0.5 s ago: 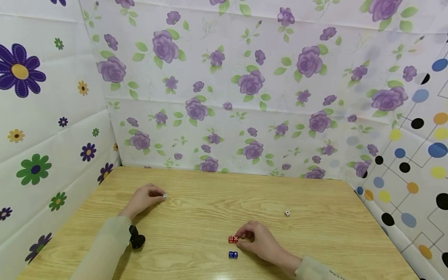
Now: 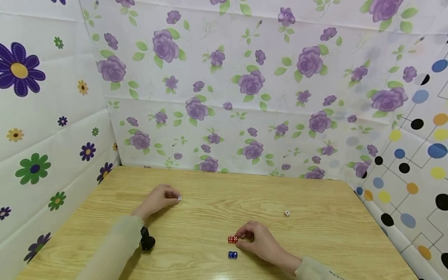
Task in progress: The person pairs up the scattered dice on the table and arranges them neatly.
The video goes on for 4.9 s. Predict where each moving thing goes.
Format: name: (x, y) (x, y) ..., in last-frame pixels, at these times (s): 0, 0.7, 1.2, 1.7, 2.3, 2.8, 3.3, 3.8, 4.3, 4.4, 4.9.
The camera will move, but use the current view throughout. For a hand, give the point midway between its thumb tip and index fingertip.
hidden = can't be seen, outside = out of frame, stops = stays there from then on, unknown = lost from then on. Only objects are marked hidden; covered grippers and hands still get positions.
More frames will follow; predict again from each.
white die: (179, 198) (196, 205) (217, 216) (225, 221) (229, 224) stops
left hand: (179, 197) (196, 204) (216, 215) (223, 220) (227, 223) stops
right hand: (233, 238) (233, 237) (232, 237) (232, 237) (232, 237) (233, 237) (233, 238) (256, 211) (278, 202) (279, 203) (282, 210)

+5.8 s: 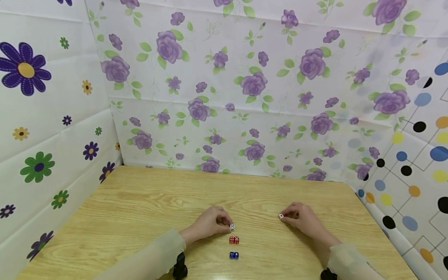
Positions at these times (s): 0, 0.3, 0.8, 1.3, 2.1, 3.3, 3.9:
white die: (281, 216) (269, 219) (252, 224) (244, 226) (237, 227) (237, 227) hidden
right hand: (276, 215) (265, 218) (248, 223) (240, 225) (234, 227) (233, 227) unknown

